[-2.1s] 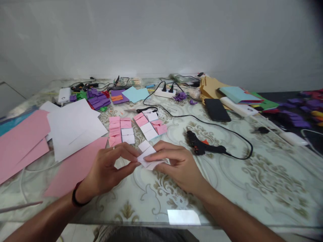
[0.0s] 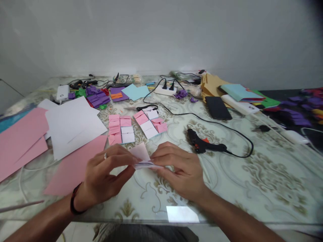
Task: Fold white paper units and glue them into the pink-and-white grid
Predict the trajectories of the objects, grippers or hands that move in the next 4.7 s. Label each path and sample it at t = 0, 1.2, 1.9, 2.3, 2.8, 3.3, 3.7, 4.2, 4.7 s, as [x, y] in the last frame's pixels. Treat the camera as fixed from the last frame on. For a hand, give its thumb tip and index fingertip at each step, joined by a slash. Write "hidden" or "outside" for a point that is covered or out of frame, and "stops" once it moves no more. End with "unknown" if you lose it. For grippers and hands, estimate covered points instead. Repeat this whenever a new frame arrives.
small folded white paper: [142, 158] [146, 154] [147, 155] [140, 154] [141, 156] [141, 155] [145, 153] [142, 162] [142, 166]
left hand: [134, 165]/[138, 165] [143, 160]/[133, 173] [142, 163]/[134, 171] [144, 161]/[142, 163] [146, 164]/[138, 151] [139, 158]/[147, 159] [136, 155]/[140, 159] [141, 159]/[143, 162] [141, 163]/[144, 170]

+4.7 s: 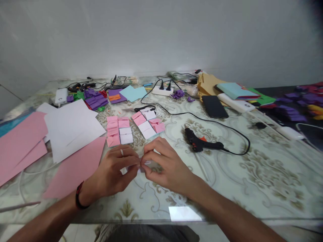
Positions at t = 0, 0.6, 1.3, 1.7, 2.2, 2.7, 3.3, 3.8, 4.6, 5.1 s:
small folded white paper: [140, 166] [141, 163] [141, 164] [141, 164] [141, 163] [142, 165] [143, 160] [145, 160] [144, 153] [148, 156]
left hand: [139, 163]/[142, 170] [137, 165]/[141, 171] [138, 161]/[142, 162] [138, 162]/[142, 167] [132, 159]/[136, 163] [140, 163]/[144, 166] [135, 157]/[136, 162] [139, 162]/[143, 153] [137, 154]/[139, 156] [135, 153]/[140, 149]
right hand: [145, 162]/[144, 167] [147, 162]/[146, 166] [147, 160]/[147, 165] [145, 161]/[145, 167] [149, 158]/[149, 165] [146, 160]/[147, 167] [151, 159]/[142, 156] [146, 157]/[144, 158] [146, 156]/[145, 154] [147, 158]/[143, 152]

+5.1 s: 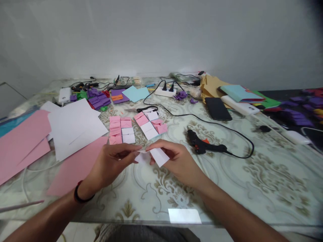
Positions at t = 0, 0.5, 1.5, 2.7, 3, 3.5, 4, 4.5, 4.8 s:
small folded white paper: [150, 156] [152, 160] [140, 157] [146, 62] [167, 65] [167, 55] [145, 52] [142, 67] [146, 59]
left hand: [137, 153]/[143, 149] [135, 154]/[144, 153] [139, 153]/[139, 150] [145, 71]/[133, 68] [159, 88]/[156, 80] [164, 89]/[166, 54] [146, 50]/[141, 54] [139, 62]/[142, 55] [144, 69]/[143, 47]
right hand: [149, 159]/[146, 153] [155, 158]/[148, 154] [147, 152]/[149, 151] [148, 62]/[153, 12] [168, 59]/[168, 24] [164, 54]/[163, 20] [152, 52]/[156, 13] [148, 79]/[149, 55] [152, 67]/[155, 41]

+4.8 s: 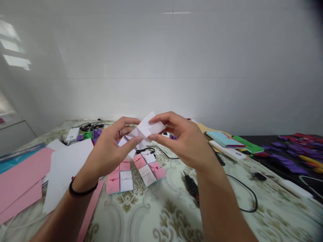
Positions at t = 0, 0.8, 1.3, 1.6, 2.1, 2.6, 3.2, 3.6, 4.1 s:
small folded white paper: [144, 131] [141, 129] [142, 129] [145, 132] [144, 133] [141, 136] [137, 137] [136, 136] [136, 133]
left hand: [143, 137]/[142, 125] [140, 131]/[141, 134] [139, 131]/[137, 130] [141, 130]/[137, 130] [138, 130]/[138, 137] [136, 125]/[135, 123] [136, 129]/[131, 123] [128, 135]/[126, 119] [133, 127]/[128, 118]
right hand: [148, 135]/[149, 124] [153, 137]/[147, 136] [144, 131]/[142, 126] [142, 130]/[143, 119] [145, 129]/[143, 121] [141, 127]/[139, 126] [138, 131]/[136, 128] [138, 135]/[135, 129] [139, 126]/[141, 122]

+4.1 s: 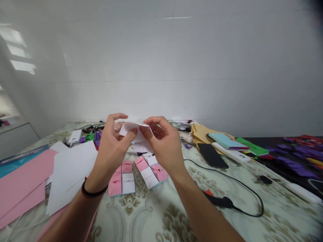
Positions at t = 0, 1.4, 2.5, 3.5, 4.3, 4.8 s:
small folded white paper: [138, 135] [136, 132] [148, 130] [141, 134] [143, 138] [144, 137]
right hand: [141, 128]/[143, 124] [135, 133]/[139, 126] [159, 138]/[148, 119] [145, 129]/[141, 129] [148, 128]/[148, 131] [145, 134]/[148, 134]

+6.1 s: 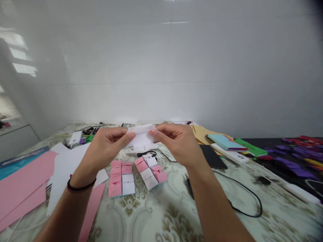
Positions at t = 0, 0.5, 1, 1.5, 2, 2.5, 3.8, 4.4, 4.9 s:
small folded white paper: [142, 137] [140, 151] [132, 142] [139, 155] [140, 153] [141, 156] [159, 140] [147, 143] [144, 146]
left hand: [137, 134]/[138, 139] [141, 139]/[143, 143] [127, 133]/[129, 135] [137, 140]/[141, 144] [139, 138]/[141, 140] [138, 143]/[141, 145] [129, 139]/[127, 141] [144, 143]/[141, 146] [139, 137]/[139, 139]
right hand: [147, 131]/[148, 139] [142, 137]/[142, 141] [154, 131]/[155, 130] [144, 143]/[145, 144] [142, 139]/[144, 140] [143, 144]/[143, 145] [158, 129]/[160, 132] [144, 135]/[145, 135] [147, 139]/[144, 139]

